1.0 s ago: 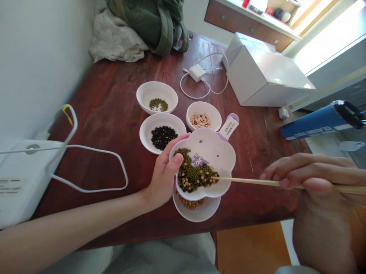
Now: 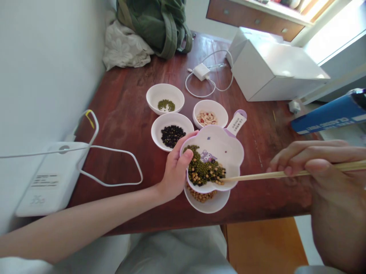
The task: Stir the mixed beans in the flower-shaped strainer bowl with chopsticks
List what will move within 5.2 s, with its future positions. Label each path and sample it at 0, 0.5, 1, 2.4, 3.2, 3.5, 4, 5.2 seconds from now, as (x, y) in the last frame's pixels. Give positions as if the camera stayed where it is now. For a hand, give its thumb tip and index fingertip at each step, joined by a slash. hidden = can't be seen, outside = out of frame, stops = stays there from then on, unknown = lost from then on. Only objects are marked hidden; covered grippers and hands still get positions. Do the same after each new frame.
pair of wooden chopsticks: (292, 174) (294, 174) (293, 174) (262, 166) (260, 166) (259, 166) (260, 163) (258, 168)
right hand: (297, 160)/(296, 176) (297, 168)/(286, 179) (304, 178)/(279, 180) (286, 168)/(258, 169) (282, 162)/(259, 168) (284, 163)/(259, 168) (291, 158)/(263, 165) (277, 167)/(254, 170)

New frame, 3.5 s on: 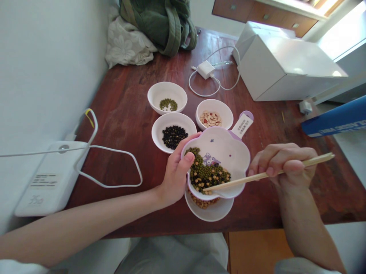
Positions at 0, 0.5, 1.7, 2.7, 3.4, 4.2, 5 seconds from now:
left hand: (195, 150)/(203, 136) (195, 151)/(203, 137) (195, 151)/(203, 138) (196, 151)/(203, 137) (195, 150)/(204, 138) (199, 154)/(201, 136) (206, 163)/(203, 136)
right hand: (299, 173)/(268, 176) (308, 168)/(273, 174) (291, 177)/(263, 179) (311, 166)/(275, 175) (302, 176)/(268, 180) (308, 183)/(268, 185) (312, 165)/(273, 173)

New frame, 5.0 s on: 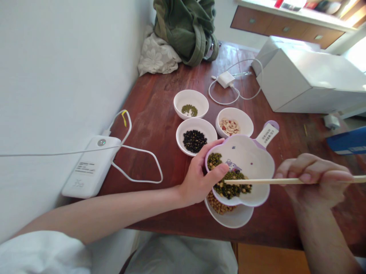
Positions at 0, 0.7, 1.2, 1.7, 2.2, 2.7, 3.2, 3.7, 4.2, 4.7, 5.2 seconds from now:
pair of wooden chopsticks: (296, 181) (297, 189) (294, 186) (288, 186) (293, 185) (290, 185) (291, 184) (289, 184) (283, 182) (285, 186) (291, 183)
left hand: (231, 166)/(225, 141) (214, 153)/(225, 141) (209, 151)/(223, 139) (208, 150)/(223, 141) (210, 150)/(223, 141) stops
right hand: (349, 179)/(301, 184) (315, 202)/(284, 189) (322, 204)/(283, 189) (323, 204)/(281, 191) (323, 199)/(284, 189) (321, 199)/(283, 191) (325, 195)/(285, 189) (331, 189)/(288, 188) (320, 190)/(282, 187) (338, 190)/(290, 191) (336, 185)/(290, 186)

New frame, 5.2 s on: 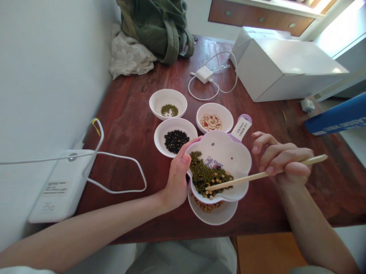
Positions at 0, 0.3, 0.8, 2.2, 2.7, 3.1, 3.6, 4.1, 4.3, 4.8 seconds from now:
pair of wooden chopsticks: (266, 174) (264, 174) (259, 177) (271, 180) (284, 192) (284, 193) (283, 186) (280, 185) (282, 186) (273, 178)
right hand: (302, 172)/(267, 177) (299, 175)/(265, 178) (299, 181)/(261, 181) (304, 186)/(266, 185) (316, 213)/(271, 198) (318, 217)/(271, 200) (334, 200)/(278, 191) (311, 195)/(272, 190) (321, 196)/(276, 192) (297, 190)/(264, 183)

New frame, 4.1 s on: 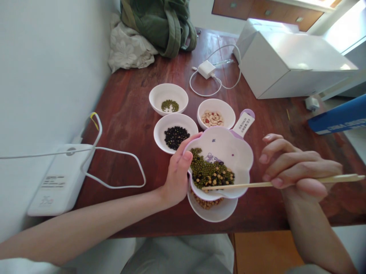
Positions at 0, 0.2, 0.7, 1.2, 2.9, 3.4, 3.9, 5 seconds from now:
pair of wooden chopsticks: (283, 183) (284, 185) (275, 177) (275, 182) (306, 191) (308, 192) (310, 193) (280, 189)
right hand: (315, 195)/(273, 188) (326, 196)/(277, 191) (301, 189)/(265, 181) (305, 187)/(270, 185) (363, 207)/(298, 194) unknown

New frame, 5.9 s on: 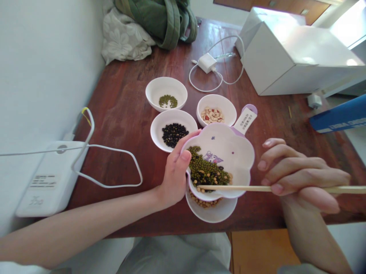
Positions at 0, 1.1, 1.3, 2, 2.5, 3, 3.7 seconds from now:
pair of wooden chopsticks: (283, 189) (276, 185) (272, 184) (277, 184) (277, 187) (285, 187) (278, 183)
right hand: (330, 212)/(272, 194) (304, 201)/(266, 191) (303, 202)/(264, 190) (313, 202)/(267, 189) (302, 208)/(267, 191) (343, 201)/(284, 192) (309, 195)/(271, 187)

